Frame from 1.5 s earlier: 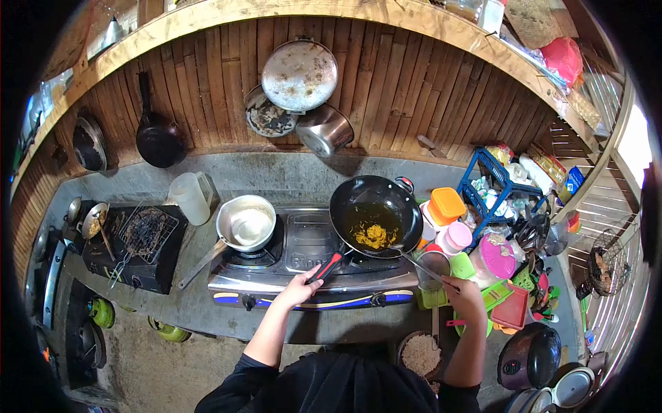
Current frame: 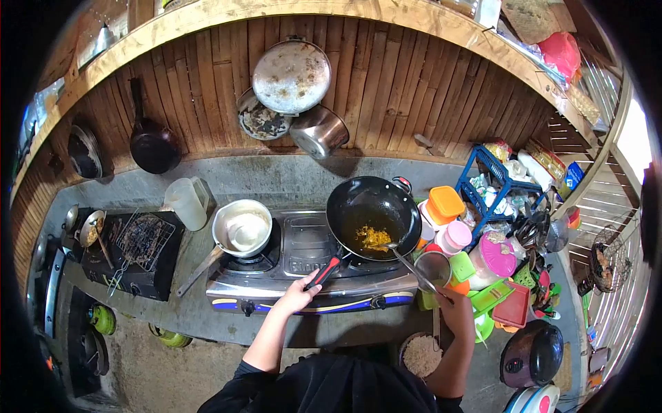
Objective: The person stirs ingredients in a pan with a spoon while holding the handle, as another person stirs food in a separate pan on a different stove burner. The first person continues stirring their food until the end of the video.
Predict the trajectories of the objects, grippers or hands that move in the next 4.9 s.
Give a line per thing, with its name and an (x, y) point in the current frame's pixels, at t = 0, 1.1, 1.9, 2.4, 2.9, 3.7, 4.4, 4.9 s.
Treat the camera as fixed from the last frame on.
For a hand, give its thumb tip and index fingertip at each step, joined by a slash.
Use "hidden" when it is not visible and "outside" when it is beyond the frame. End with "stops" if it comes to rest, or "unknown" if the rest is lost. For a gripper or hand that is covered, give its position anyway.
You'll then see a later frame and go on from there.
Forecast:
long metal spoon: (412, 267) (396, 242) (419, 264) (413, 263) (405, 238) (418, 269) (412, 264) (396, 247)
right hand: (440, 297)/(440, 289) (416, 270)/(417, 262) (447, 286)/(446, 280) (437, 284)/(436, 277) (423, 265)/(424, 257) (442, 290)/(441, 282) (431, 285)/(428, 274) (415, 270)/(414, 260)

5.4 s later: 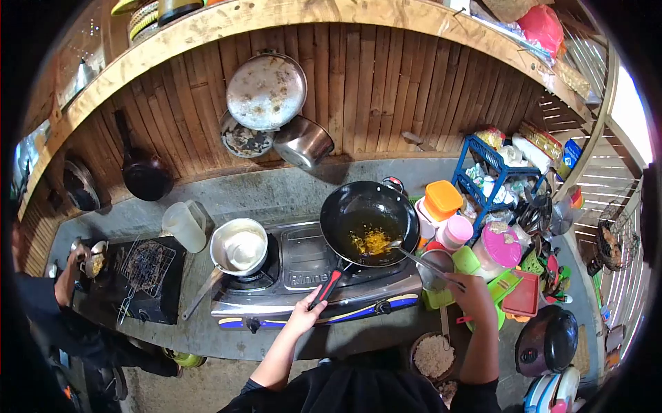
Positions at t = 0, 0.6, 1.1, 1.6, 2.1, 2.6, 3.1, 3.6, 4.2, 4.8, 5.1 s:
long metal spoon: (424, 263) (398, 254) (399, 241) (415, 262) (410, 268) (388, 243) (404, 259) (418, 269) (394, 257) (392, 240) (403, 257)
right hand: (451, 286)/(451, 276) (420, 282)/(421, 273) (421, 262)/(419, 254) (441, 280)/(439, 272) (436, 288)/(434, 282) (406, 269)/(406, 260) (426, 281)/(425, 274) (447, 289)/(445, 282) (416, 280)/(414, 271) (411, 261)/(410, 253) (425, 280)/(424, 272)

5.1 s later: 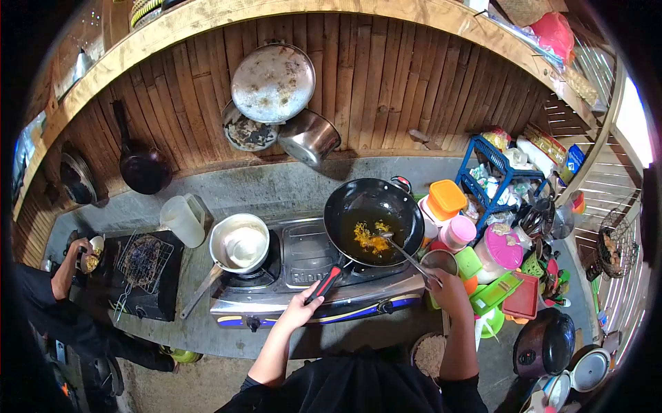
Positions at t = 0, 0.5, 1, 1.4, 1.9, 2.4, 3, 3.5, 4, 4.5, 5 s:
long metal spoon: (410, 258) (429, 275) (400, 259) (396, 238) (411, 264) (431, 276) (415, 258) (409, 248) (423, 270) (429, 276) (441, 272)
right hand: (432, 281)/(431, 273) (454, 298)/(454, 289) (421, 281)/(420, 271) (417, 260)/(415, 252) (436, 285)/(435, 277) (463, 297)/(459, 289) (437, 280)/(436, 271) (432, 270)/(430, 262) (450, 287)/(447, 280) (459, 293)/(458, 283) (470, 291)/(469, 283)

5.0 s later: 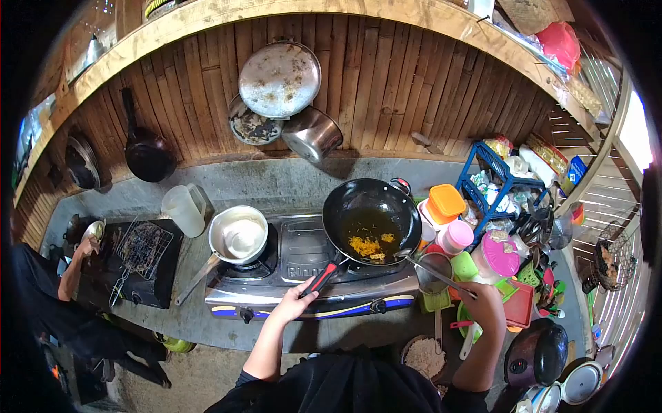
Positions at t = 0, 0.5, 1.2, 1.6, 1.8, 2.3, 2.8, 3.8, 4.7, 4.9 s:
long metal spoon: (434, 273) (396, 258) (405, 254) (414, 271) (417, 275) (404, 264) (390, 240) (417, 274) (398, 245) (403, 254)
right hand: (462, 293)/(461, 285) (419, 280)/(419, 272) (424, 279)/(424, 272) (438, 295)/(439, 287) (443, 298)/(445, 289) (428, 290)/(430, 282) (408, 266)/(409, 258) (442, 295)/(442, 290) (414, 267)/(414, 258) (420, 275)/(419, 267)

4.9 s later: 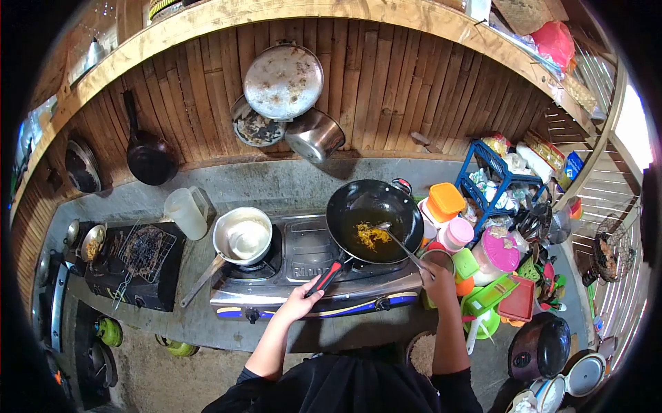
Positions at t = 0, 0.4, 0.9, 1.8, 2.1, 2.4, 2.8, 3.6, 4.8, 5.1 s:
long metal spoon: (407, 251) (419, 260) (404, 259) (408, 256) (422, 268) (418, 264) (403, 246) (410, 263) (403, 240) (402, 241)
right hand: (424, 270)/(423, 263) (445, 281)/(443, 275) (427, 282)/(427, 274) (430, 279)/(430, 270) (448, 289)/(447, 282) (440, 287)/(439, 279) (422, 269)/(421, 261) (433, 288)/(434, 278) (419, 265)/(419, 255) (417, 266)/(418, 255)

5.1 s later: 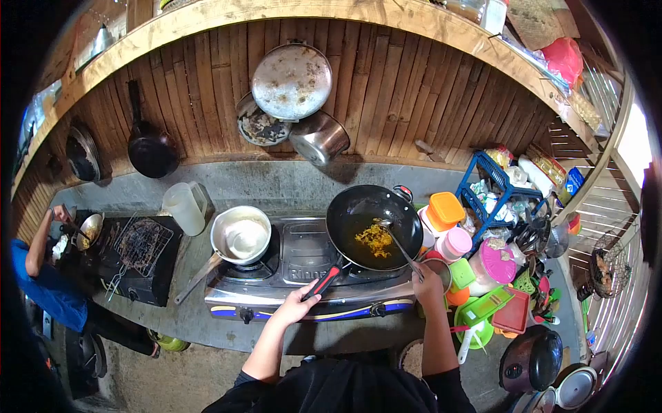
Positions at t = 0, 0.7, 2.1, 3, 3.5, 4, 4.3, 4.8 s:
long metal spoon: (401, 249) (423, 279) (402, 246) (431, 274) (405, 263) (395, 248) (412, 262) (434, 272)
right hand: (415, 274)/(416, 264) (448, 304)/(450, 294) (418, 269)/(419, 261) (454, 297)/(453, 289) (425, 286)/(425, 277) (412, 271)/(413, 262) (432, 282)/(432, 272) (458, 292)/(456, 285)

